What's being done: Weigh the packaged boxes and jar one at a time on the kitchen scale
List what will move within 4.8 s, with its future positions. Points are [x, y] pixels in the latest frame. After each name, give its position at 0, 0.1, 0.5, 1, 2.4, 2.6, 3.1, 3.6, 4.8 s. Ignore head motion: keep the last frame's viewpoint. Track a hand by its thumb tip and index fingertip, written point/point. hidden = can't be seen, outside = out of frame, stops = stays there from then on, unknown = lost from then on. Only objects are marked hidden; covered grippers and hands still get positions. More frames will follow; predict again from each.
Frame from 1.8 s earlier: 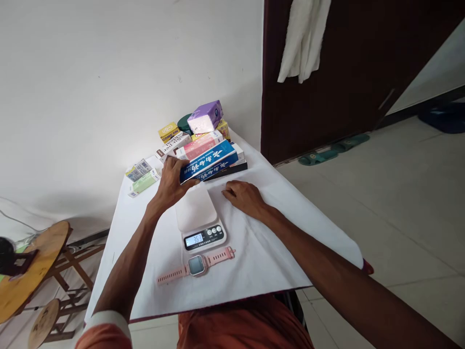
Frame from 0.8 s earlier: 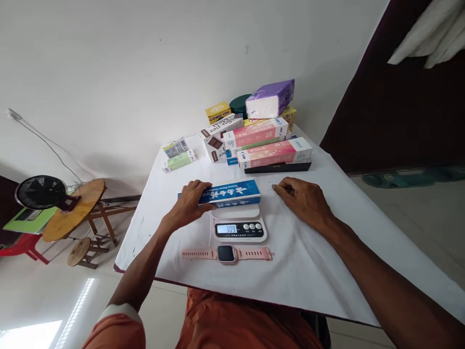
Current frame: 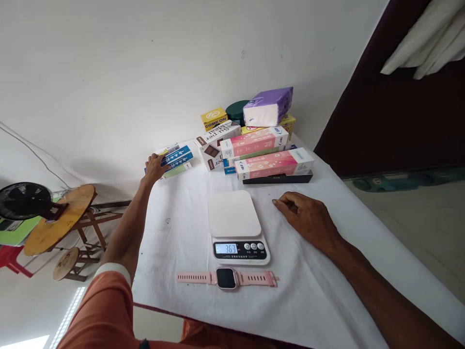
pink toothpaste box: [274, 164] [274, 164] [274, 164] [274, 164] [243, 231] [243, 226] [165, 164] [169, 156] [167, 154]
left hand: [168, 167]/[166, 158] [169, 167]/[167, 158] [181, 160]/[178, 149] [267, 179]/[262, 164] [238, 240]/[229, 204] [232, 237]/[226, 214] [161, 173]/[157, 164] [166, 160]/[165, 155] [248, 151]/[243, 141]
right hand: [274, 201]/[286, 211] [274, 201]/[286, 211] [275, 201]/[285, 209] [275, 204]/[285, 213] [272, 211]/[279, 215] [272, 211]/[280, 215] [270, 206]/[284, 214] [272, 205]/[286, 214] [275, 202]/[279, 211]

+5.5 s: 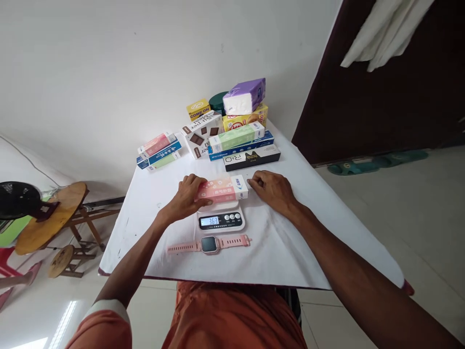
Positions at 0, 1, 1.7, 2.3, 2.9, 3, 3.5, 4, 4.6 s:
pink toothpaste box: [220, 190] [163, 169] stops
light green toothpaste box: [237, 137] [237, 137] [237, 137] [240, 131] [221, 185] [221, 185] [220, 185] [165, 156] [166, 155]
left hand: [213, 199]/[209, 185] [162, 175]/[160, 168] [223, 149]/[221, 136] [230, 143]/[227, 130] [208, 196]/[210, 180] [208, 197]/[209, 178] [208, 199]/[208, 181] [160, 169]/[159, 156] [167, 162]/[165, 152]

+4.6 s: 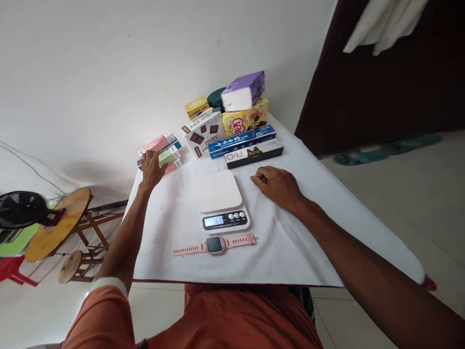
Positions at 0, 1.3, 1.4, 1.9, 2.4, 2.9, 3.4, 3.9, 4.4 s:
black and white toothpaste box: [254, 153] [248, 145] [231, 163] [213, 189] [189, 178] [159, 152] [154, 154] stops
long blue toothpaste box: [243, 141] [243, 141] [243, 141] [243, 141] [243, 141] [243, 141] [243, 141] [248, 139] [226, 171]
left hand: [168, 163]/[166, 153] [232, 159]/[230, 147] [217, 173]/[215, 165] [208, 198]/[202, 176] [184, 186]/[181, 176] [155, 161]/[152, 154] [220, 152]/[219, 138] [232, 150]/[230, 140] [204, 181]/[203, 169]

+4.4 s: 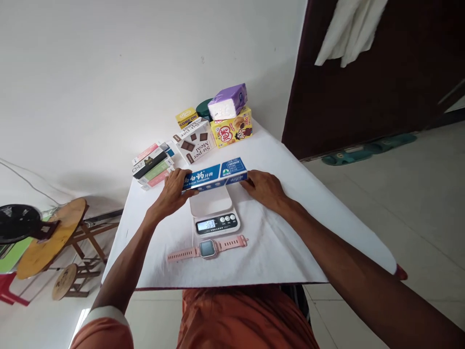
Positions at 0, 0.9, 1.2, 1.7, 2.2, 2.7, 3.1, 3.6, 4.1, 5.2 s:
long blue toothpaste box: [214, 176] [193, 188] [156, 188] [154, 184] [146, 194] stops
white Super Meal box: [195, 142] [195, 142] [195, 142] [195, 142] [196, 142] [183, 149] [196, 180] [198, 183] [155, 176] [146, 174]
left hand: [195, 187]/[194, 175] [184, 201]/[182, 187] [154, 196]/[152, 186] [156, 191]/[154, 181] [190, 144]/[176, 133] [172, 156]/[162, 143] [184, 189]/[172, 167] [192, 199]/[170, 163] [149, 188]/[132, 173] [148, 185]/[114, 176]

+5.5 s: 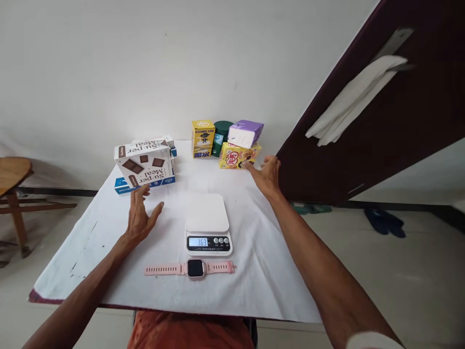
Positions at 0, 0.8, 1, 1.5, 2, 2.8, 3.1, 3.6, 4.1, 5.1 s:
purple tissue pack: [245, 134] [243, 137] [241, 138] [219, 167] [201, 212] [190, 167] [181, 168] stops
yellow snack box: [240, 156] [240, 156] [240, 156] [240, 156] [240, 156] [240, 156] [240, 156] [234, 157] [237, 162] [210, 203]
left hand: [160, 202]/[149, 185] [163, 210]/[164, 203] [161, 210]/[163, 203] [162, 213]/[164, 205] [161, 212]/[163, 206] [161, 214]/[164, 211] [161, 213]/[163, 211] [164, 215]/[167, 214] [162, 214]/[165, 214] [162, 218]/[163, 222]
right hand: [242, 164]/[261, 156] [229, 136]/[255, 124] [220, 137]/[247, 123] [221, 180]/[229, 152] [204, 223]/[217, 178] [187, 173]/[194, 142] [175, 172]/[179, 148] [227, 159]/[235, 139] [241, 164]/[242, 157] [211, 209]/[209, 191]

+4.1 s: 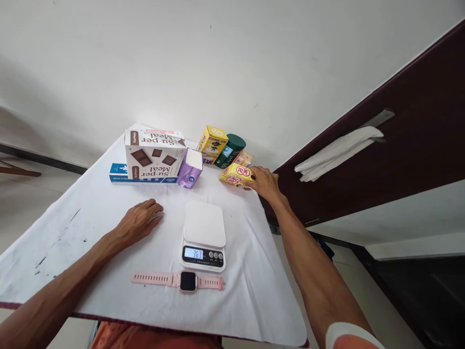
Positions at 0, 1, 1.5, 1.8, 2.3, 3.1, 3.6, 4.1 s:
yellow snack box: [240, 176] [212, 221] [135, 192] [125, 189] [133, 181] stops
tall yellow carton: [211, 144] [211, 144] [211, 144] [211, 144] [211, 144] [209, 144] [224, 160] [231, 197]
left hand: [160, 214]/[162, 213] [158, 218]/[157, 222] [163, 227]/[153, 235] [146, 213]/[141, 216] [143, 209]/[139, 212] [142, 211]/[142, 211] [147, 214]/[146, 211] [159, 218]/[158, 216]
right hand: [246, 180]/[247, 173] [221, 224]/[220, 203] [146, 193]/[144, 178] [135, 190]/[139, 182] [218, 154]/[221, 141] [213, 151]/[212, 131] [226, 169]/[229, 146] [235, 208]/[239, 172]

